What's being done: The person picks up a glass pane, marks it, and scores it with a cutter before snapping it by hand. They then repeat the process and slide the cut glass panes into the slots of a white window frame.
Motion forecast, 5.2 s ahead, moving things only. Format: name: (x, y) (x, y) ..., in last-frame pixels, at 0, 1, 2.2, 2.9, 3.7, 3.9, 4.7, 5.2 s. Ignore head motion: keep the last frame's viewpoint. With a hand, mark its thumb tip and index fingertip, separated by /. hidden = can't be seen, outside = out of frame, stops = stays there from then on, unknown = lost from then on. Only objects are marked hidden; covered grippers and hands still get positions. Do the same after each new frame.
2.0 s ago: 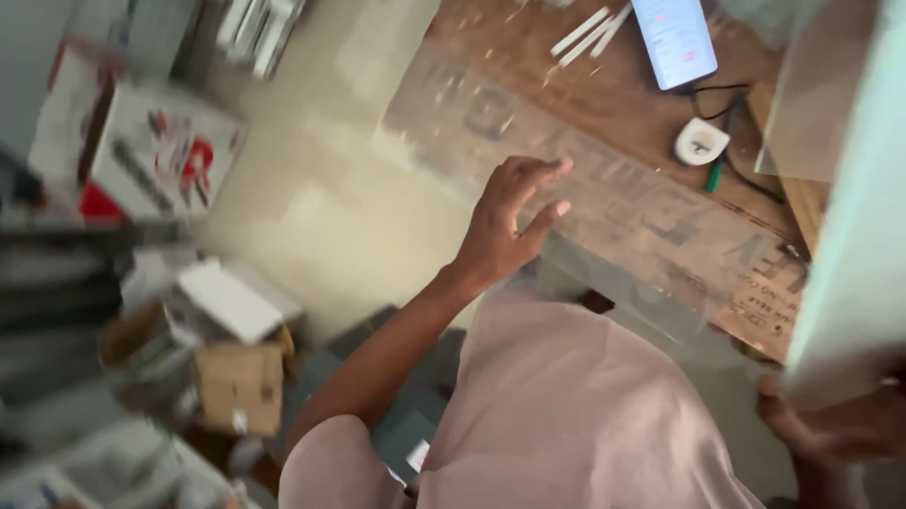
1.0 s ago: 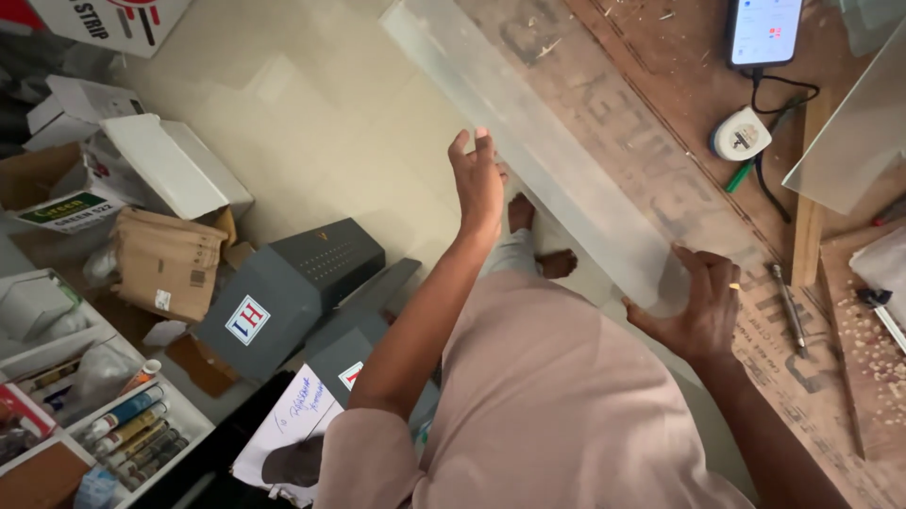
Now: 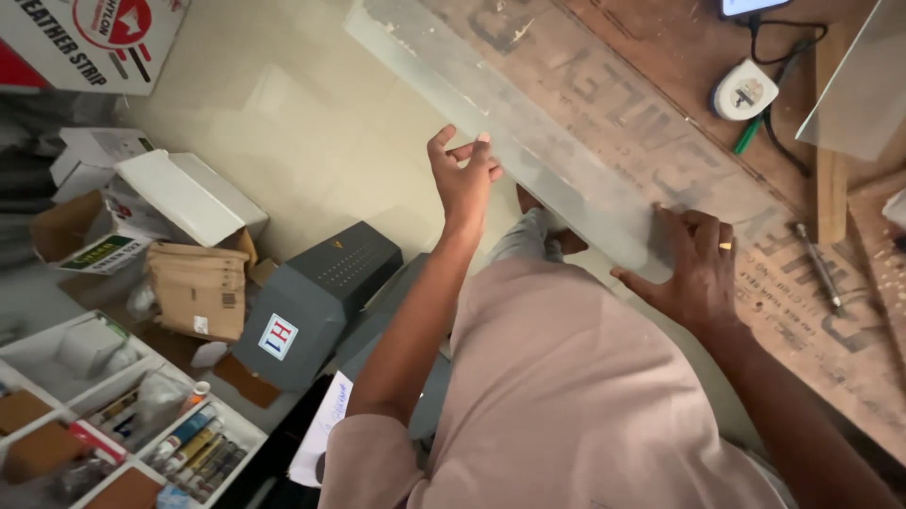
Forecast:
narrow frosted glass strip: (507, 139) (544, 142) (542, 122) (550, 155) (553, 159) (547, 166) (546, 161) (550, 154)
left hand: (485, 137)/(454, 128) (434, 93)/(383, 78) (366, 4)/outside (375, 23)/(357, 41) (378, 23)/(369, 38) stops
right hand: (622, 275)/(664, 209) (678, 302)/(739, 246) (698, 284)/(745, 263) (668, 309)/(724, 251) (663, 307)/(711, 249) (656, 302)/(698, 249) (661, 297)/(694, 258) (673, 297)/(719, 252)

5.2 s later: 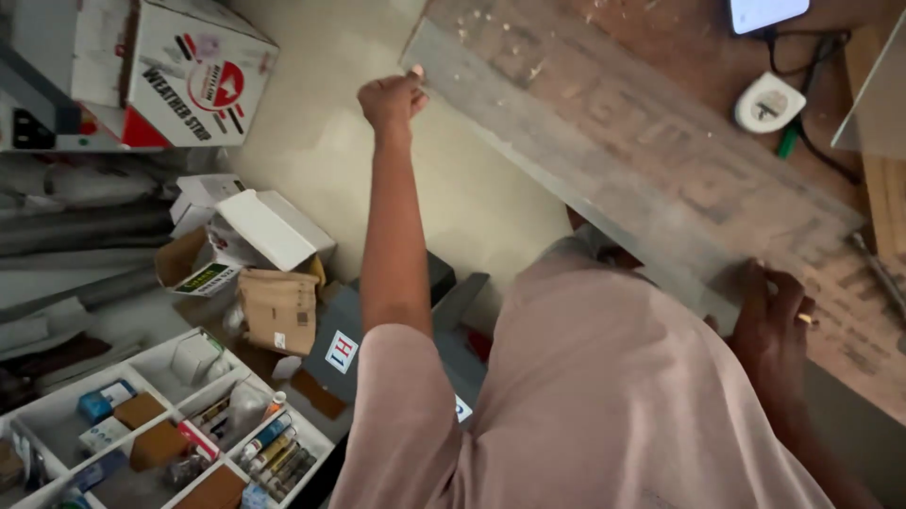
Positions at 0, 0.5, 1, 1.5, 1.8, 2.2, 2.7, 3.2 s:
narrow frosted glass strip: (573, 177) (563, 159) (561, 175) (576, 183) (568, 170) (559, 154) (556, 169) (558, 165)

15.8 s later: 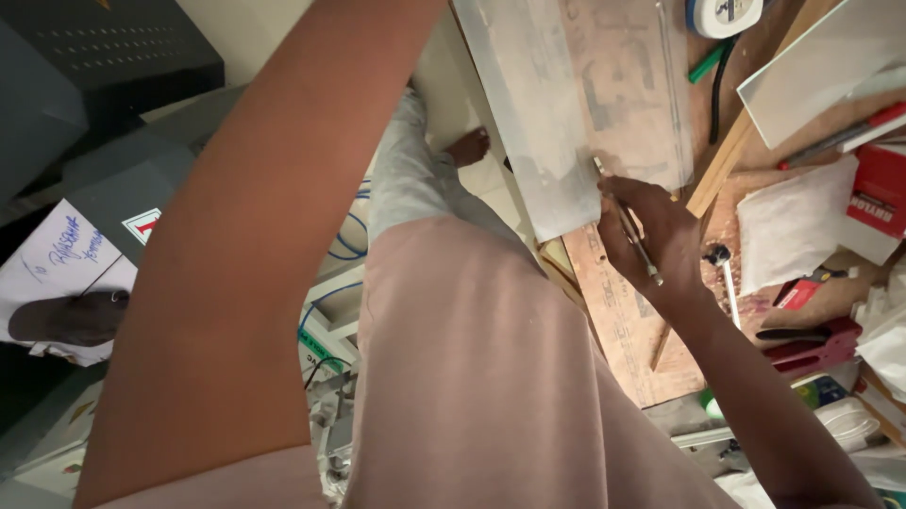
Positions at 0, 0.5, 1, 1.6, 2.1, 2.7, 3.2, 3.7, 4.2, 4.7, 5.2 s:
frosted glass pane: (573, 85) (573, 85) (573, 64) (563, 71) (533, 96) (569, 150) (575, 148) (572, 124) outside outside outside
metal pen-style glass cutter: (628, 223) (637, 283) (697, 321) (716, 315) (648, 332) (616, 358) (623, 352) (714, 368) hidden hidden hidden
right hand: (608, 203)/(609, 183) (618, 263)/(618, 244) (638, 268)/(651, 254) (632, 283)/(645, 256) (605, 318)/(608, 296) (585, 323)/(573, 303) (589, 322)/(577, 298) (648, 293)/(683, 272) (621, 174)/(599, 174) (618, 179)/(592, 160) (616, 201)/(600, 185)

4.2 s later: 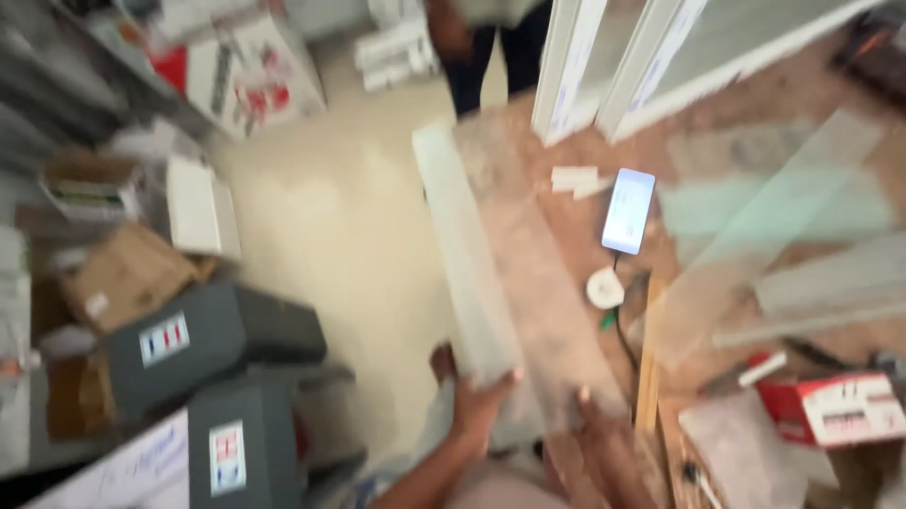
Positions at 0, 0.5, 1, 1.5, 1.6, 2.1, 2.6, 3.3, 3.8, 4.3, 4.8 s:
frosted glass pane: (510, 283) (507, 278) (507, 275) (512, 294) (509, 293) (467, 301) (469, 302) (468, 296) (453, 280) (399, 302) (391, 321)
cut frosted glass strip: hidden hidden hidden hidden hidden (539, 297) (540, 298) (498, 293) (487, 275) (478, 257) (463, 266)
left hand: (515, 375)/(495, 357) (517, 372)/(511, 376) (511, 384)/(495, 373) (508, 376)/(502, 379) (506, 377)/(500, 379) (498, 381)/(493, 391) (503, 382)/(499, 384) (499, 380)/(485, 370) (476, 370)/(456, 368) (434, 415)/(417, 414) (427, 412)/(412, 415)
right hand: (590, 398)/(578, 404) (581, 393)/(565, 385) (577, 402)/(567, 394) (574, 400)/(561, 392) (570, 401)/(556, 395) (572, 403)/(560, 395) (583, 409)/(574, 409) (540, 358)/(531, 367) (523, 349)/(512, 363) (511, 315)/(504, 329) (495, 308)/(487, 322)

